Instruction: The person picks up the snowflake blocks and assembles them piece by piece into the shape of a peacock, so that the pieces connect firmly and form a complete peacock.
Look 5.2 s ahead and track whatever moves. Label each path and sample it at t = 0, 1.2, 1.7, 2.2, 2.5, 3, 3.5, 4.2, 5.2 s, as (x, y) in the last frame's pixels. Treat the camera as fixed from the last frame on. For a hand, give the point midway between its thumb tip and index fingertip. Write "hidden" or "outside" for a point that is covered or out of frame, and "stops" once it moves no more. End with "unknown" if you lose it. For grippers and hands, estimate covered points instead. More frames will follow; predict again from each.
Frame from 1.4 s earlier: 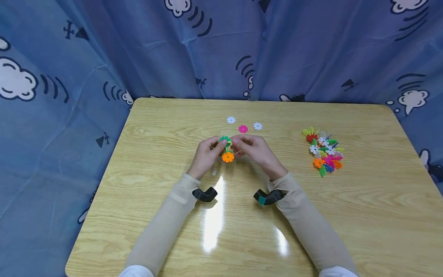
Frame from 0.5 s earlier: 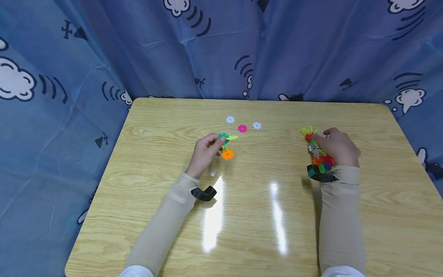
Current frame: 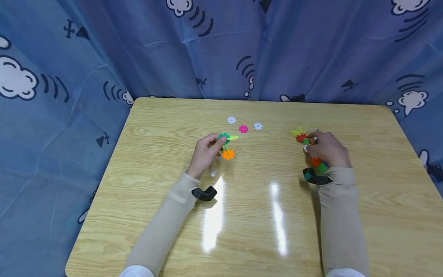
large multicolored snowflake block assembly: (309, 146) (295, 137) (295, 136) (297, 125) (287, 112) (253, 127) (250, 131) (246, 130) (245, 130)
right hand: (314, 142) (307, 145) (308, 144) (305, 133) (294, 118) (263, 130) (258, 134) (255, 135) (255, 135)

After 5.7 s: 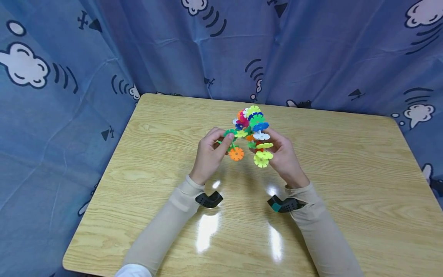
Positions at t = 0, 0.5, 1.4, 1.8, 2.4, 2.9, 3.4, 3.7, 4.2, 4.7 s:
large multicolored snowflake block assembly: (255, 132) (254, 133) (265, 126) (295, 134) (307, 139) (307, 140) (309, 146) stops
small green, orange and yellow block assembly: (235, 142) (237, 144) (265, 139) (306, 140) (312, 140) (312, 137) (318, 147) (319, 152) stops
left hand: (241, 139) (242, 140) (237, 133) (237, 134) (237, 134) (238, 136) (239, 137) (238, 137) (226, 133) (230, 138)
right hand: (260, 141) (262, 143) (279, 132) (308, 142) (320, 144) (320, 144) (327, 151) (329, 156) (340, 147) (262, 133)

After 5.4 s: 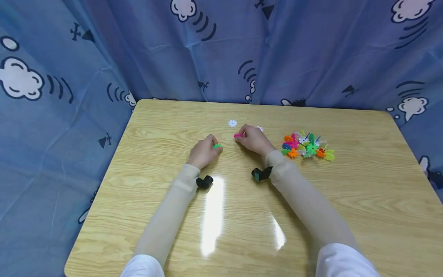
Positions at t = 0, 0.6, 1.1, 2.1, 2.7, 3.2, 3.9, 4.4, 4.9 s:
green snowflake disc: (217, 146) (220, 129) (225, 136) (226, 138) (220, 132) (219, 132) (216, 130) (220, 131) (221, 130)
pink snowflake disc: (238, 135) (229, 130) (233, 135) (233, 134) (227, 130) (224, 128) (223, 125) (226, 127) (228, 125)
white snowflake disc: (260, 129) (260, 129) (260, 129) (260, 129) (256, 130) (254, 131) (235, 135) (227, 137) (229, 136)
left hand: (228, 147) (226, 133) (229, 138) (232, 140) (226, 136) (225, 135) (223, 133) (227, 134) (229, 136)
right hand: (245, 137) (239, 131) (242, 135) (240, 137) (260, 128) (263, 130) (242, 137) (235, 141) (235, 140)

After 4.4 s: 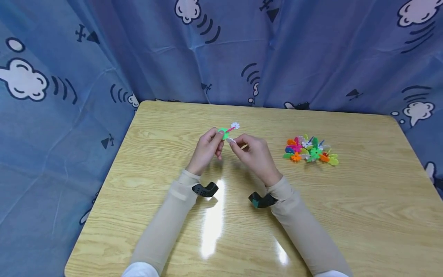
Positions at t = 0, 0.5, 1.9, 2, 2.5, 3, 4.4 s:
yellow snowflake disc: (334, 160) (334, 160) (334, 160) (334, 160) (332, 164) hidden (249, 146)
left hand: (230, 136) (233, 139) (230, 139) (231, 140) (231, 139) (232, 140) (239, 143)

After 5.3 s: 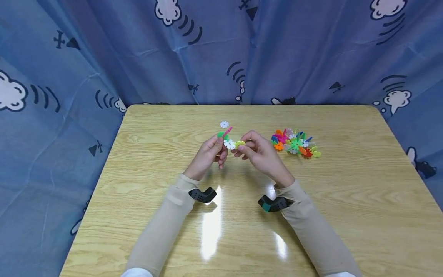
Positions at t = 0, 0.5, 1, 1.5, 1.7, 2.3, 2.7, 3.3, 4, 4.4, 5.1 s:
green snowflake disc: (223, 137) (223, 136) (210, 128) (205, 127) (204, 126) (198, 124) (200, 125) (207, 128) (209, 129) (210, 129) (214, 131)
pink snowflake disc: (228, 131) (228, 131) (215, 121) (208, 118) (207, 117) (204, 118) (206, 119) (213, 122) (215, 123) (217, 124) (222, 126)
white snowflake disc: (230, 144) (230, 143) (218, 134) (215, 128) (213, 129) (207, 130) (208, 131) (215, 132) (218, 133) (220, 134) (221, 137)
white snowflake disc: (224, 124) (224, 124) (224, 124) (224, 124) (224, 124) (223, 133) (232, 147) (223, 140) stops
yellow snowflake disc: (240, 145) (240, 144) (227, 134) (219, 124) (218, 126) (214, 129) (217, 128) (222, 127) (224, 128) (225, 128) (226, 133)
left hand: (232, 143) (233, 143) (222, 137) (219, 133) (217, 132) (211, 130) (212, 131) (218, 134) (221, 135) (222, 136) (225, 136)
right hand: (247, 147) (246, 147) (248, 138) (237, 123) (232, 122) (235, 132) (239, 147) (233, 142) stops

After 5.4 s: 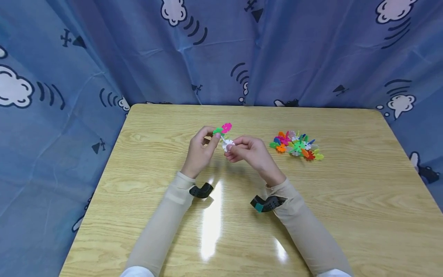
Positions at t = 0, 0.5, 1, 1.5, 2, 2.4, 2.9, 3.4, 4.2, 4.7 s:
large multicolored snowflake block assembly: (295, 145) (295, 145) (295, 145) (288, 144) (288, 153) (282, 150) (267, 133) (247, 138) (243, 142) (243, 143)
green snowflake disc: (218, 131) (224, 136) (217, 132) (216, 132) (215, 132) (215, 131) (223, 134) (229, 138) stops
pink snowflake disc: (226, 128) (233, 138) (226, 131) (225, 130) (225, 130) (224, 131) (233, 134) (239, 140) stops
white snowflake disc: (224, 139) (226, 146) (220, 141) (219, 141) (219, 141) (218, 141) (225, 145) (230, 149) stops
white snowflake disc: (228, 145) (227, 155) (223, 150) (221, 149) (221, 149) (220, 149) (227, 153) (229, 159) stops
left hand: (228, 132) (232, 140) (227, 136) (225, 135) (225, 136) (224, 135) (232, 138) (238, 142) stops
right hand: (236, 147) (241, 136) (286, 125) (298, 140) (297, 154) (290, 152) (278, 133) (264, 138) (260, 140) (260, 139)

